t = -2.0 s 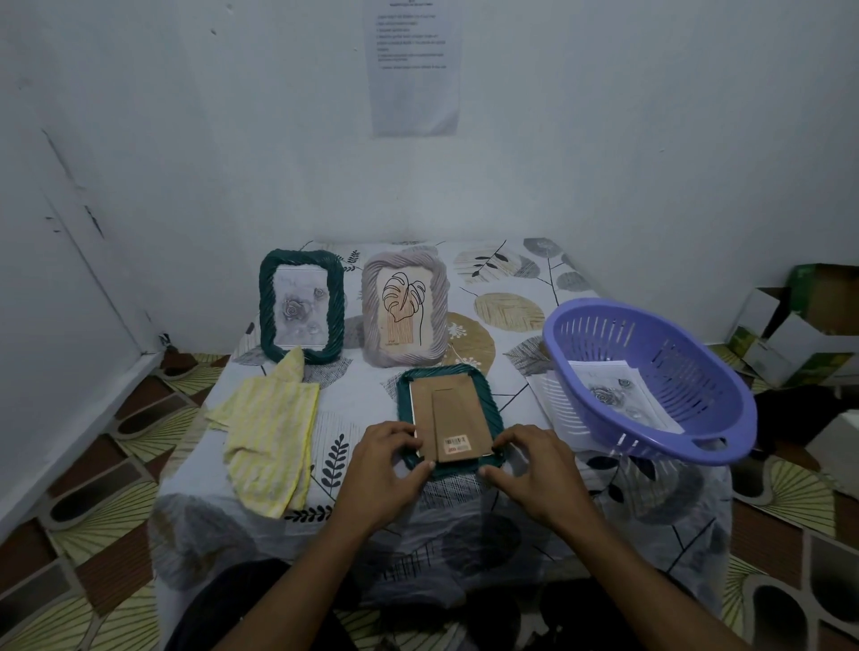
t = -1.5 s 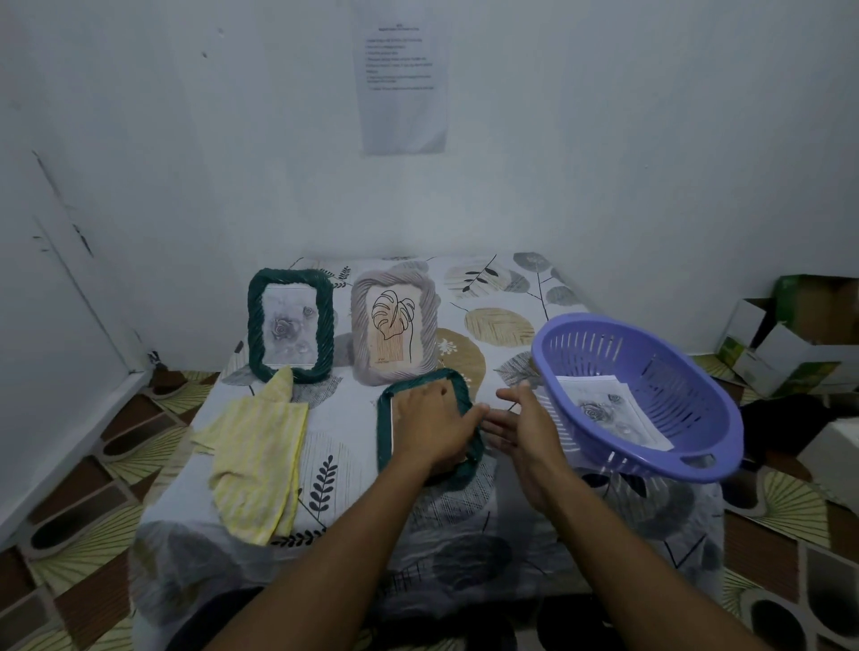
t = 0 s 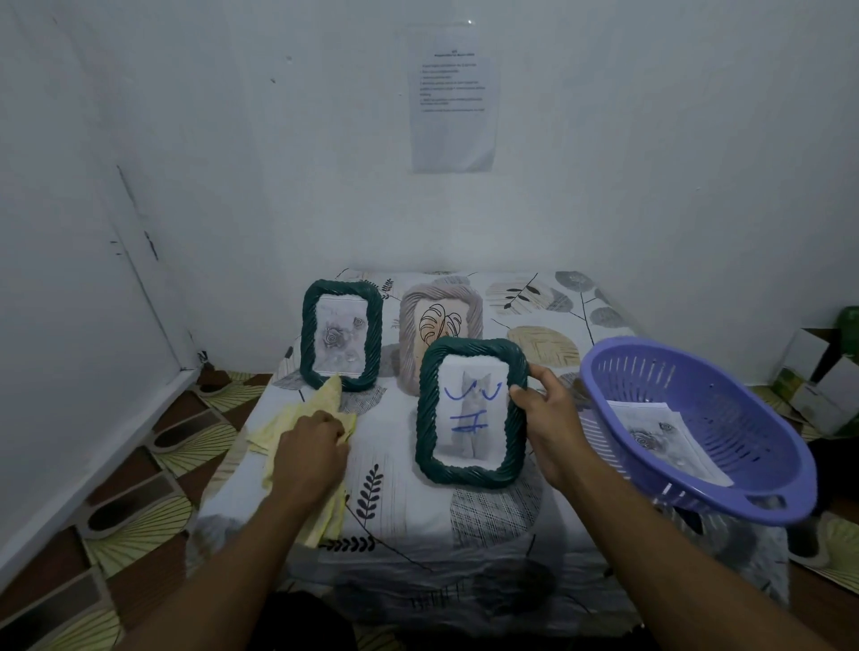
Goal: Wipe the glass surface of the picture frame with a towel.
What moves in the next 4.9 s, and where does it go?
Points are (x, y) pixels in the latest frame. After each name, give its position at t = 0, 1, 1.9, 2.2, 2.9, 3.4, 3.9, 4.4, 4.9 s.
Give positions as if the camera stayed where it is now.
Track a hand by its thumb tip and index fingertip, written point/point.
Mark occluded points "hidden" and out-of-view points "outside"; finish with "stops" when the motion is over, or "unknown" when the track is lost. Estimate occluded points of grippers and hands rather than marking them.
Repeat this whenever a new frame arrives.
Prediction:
green picture frame with cat drawing: (471, 411) (476, 395) (477, 406) (476, 408) (500, 387) (498, 394) (489, 406) (500, 409) (502, 383)
yellow towel: (306, 463) (406, 445) (429, 447) (432, 442) (424, 467) (435, 471) (438, 481) (443, 487) (433, 502)
left hand: (343, 442)/(335, 445) (469, 418)/(475, 371) (491, 406)/(496, 351) (488, 401)/(494, 349) (463, 420)/(465, 370) (472, 418)/(482, 369) (490, 442)/(511, 395) (473, 426)/(492, 386) (454, 440)/(474, 402)
right hand: (513, 386)/(513, 364) (518, 358)/(507, 348) (514, 360)/(496, 350) (519, 362)/(500, 357) (549, 346)/(537, 342) (543, 349)/(528, 344) (539, 362)/(521, 357) (549, 369)/(531, 366) (555, 341)/(540, 340)

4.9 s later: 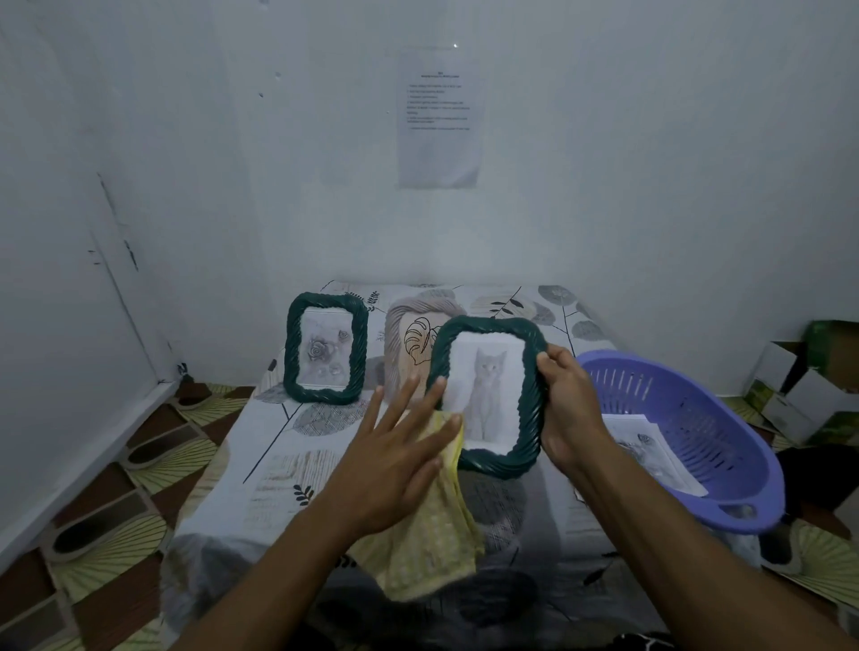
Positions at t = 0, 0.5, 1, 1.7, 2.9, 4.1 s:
green picture frame with cat drawing: (486, 396) (518, 395) (469, 408) (513, 343) (515, 360) (516, 355)
yellow towel: (416, 517) (405, 513) (303, 485) (299, 460) stops
left hand: (438, 454)/(458, 415) (445, 502)/(437, 449) (338, 462)/(330, 424) (465, 306)/(477, 318) (445, 314)/(442, 295) (409, 431)/(401, 417)
right hand: (537, 355)/(523, 354) (566, 356)/(553, 350) (518, 368)/(502, 362) (556, 298)/(540, 307) (551, 301)/(541, 324) (457, 444)/(454, 430)

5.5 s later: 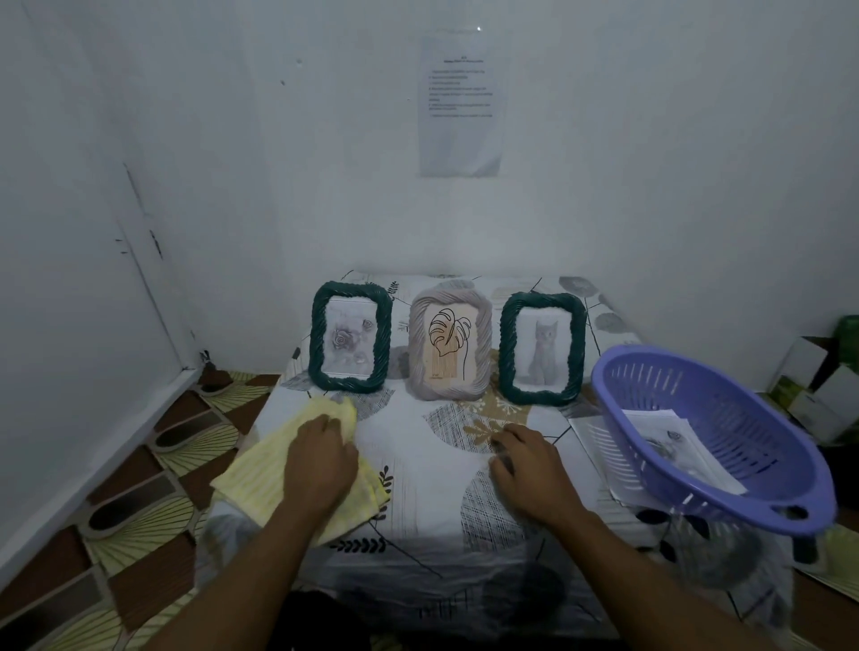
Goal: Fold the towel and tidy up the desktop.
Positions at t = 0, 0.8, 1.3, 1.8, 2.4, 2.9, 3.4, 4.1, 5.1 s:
yellow towel: (302, 472) (406, 495) (463, 480) (459, 480) (455, 427) (466, 431) (468, 431) (459, 380) (459, 456)
left hand: (349, 441)/(333, 427) (427, 443)/(417, 430) (403, 441)/(397, 404) (405, 427)/(417, 402) (408, 348)/(396, 352) (469, 357)/(477, 348) (476, 364)/(477, 354) (420, 327)/(429, 319) (416, 447)/(419, 449)
right hand: (495, 457)/(492, 438) (460, 446)/(458, 417) (559, 429)/(546, 409) (541, 444)/(527, 417) (529, 360)/(529, 355) (490, 356)/(487, 358) (479, 349)/(480, 355) (505, 343)/(506, 337) (494, 490)/(490, 463)

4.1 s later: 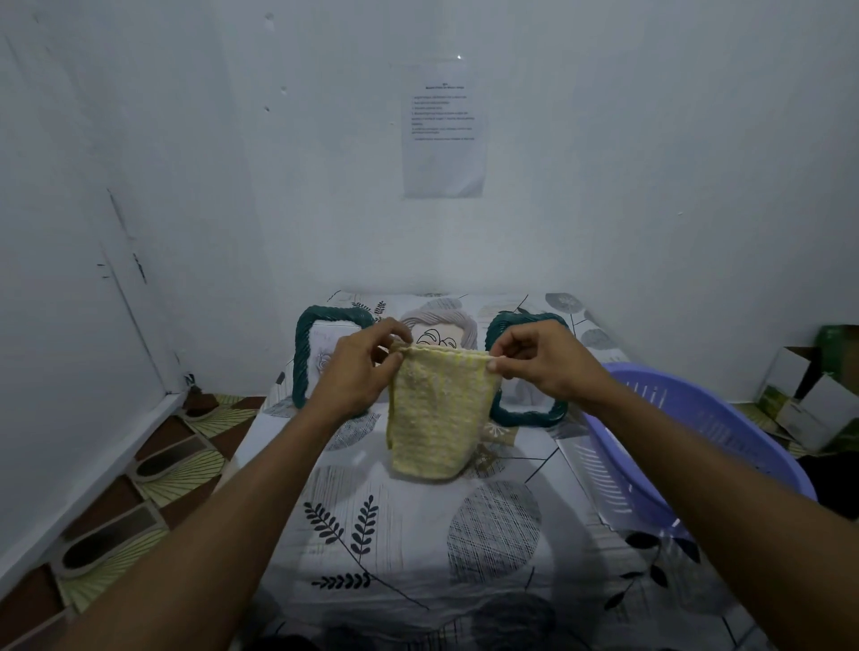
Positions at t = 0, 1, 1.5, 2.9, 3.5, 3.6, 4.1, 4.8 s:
yellow towel: (439, 409) (443, 486) (444, 473) (423, 464) (291, 471) (294, 470) (299, 477) (297, 476)
left hand: (402, 353)/(410, 345) (399, 476)/(403, 479) (407, 437)/(409, 438) (411, 447)/(417, 433) (283, 428)/(281, 402) (282, 442)/(268, 403) (286, 464)/(287, 433) (500, 457)/(493, 435)
right hand: (487, 368)/(488, 361) (480, 520)/(475, 490) (479, 472)/(493, 482) (442, 446)/(442, 412) (326, 424)/(323, 415) (319, 432)/(326, 410) (316, 467)/(326, 439) (579, 419)/(577, 403)

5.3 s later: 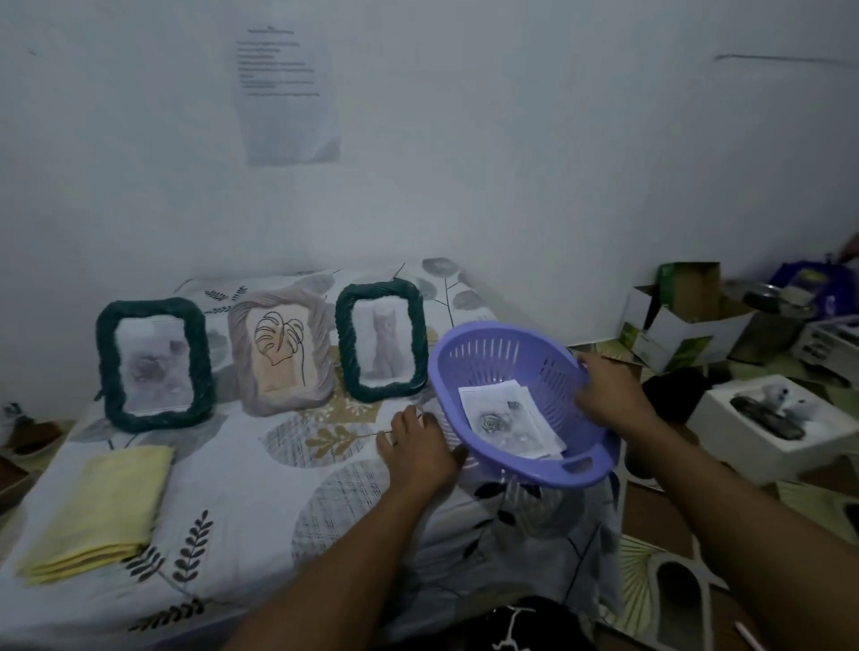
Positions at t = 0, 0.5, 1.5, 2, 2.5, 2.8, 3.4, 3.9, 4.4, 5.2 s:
purple plastic basket: (523, 403) (551, 404) (507, 398) stops
stack of white drawing papers: (454, 436) (475, 432) (368, 392) (325, 423) (319, 414) (312, 421) (306, 409) (311, 414) (317, 408) (494, 411)
left hand: (468, 441)/(432, 413) (461, 436)/(443, 389) (342, 398)/(342, 369) (314, 439)/(306, 405) (300, 432)/(296, 411) (326, 416)/(315, 397) (293, 421)/(289, 393) (298, 420)/(297, 396) (305, 404)/(307, 384) (433, 404)/(425, 386)
right hand: (578, 392)/(576, 371) (619, 393)/(614, 370) (532, 363)/(540, 332) (357, 430)/(350, 404) (349, 406)/(334, 394) (348, 372)/(305, 395) (337, 406)/(341, 382) (331, 414)/(327, 392) (346, 398)/(332, 400) (506, 398)/(519, 393)

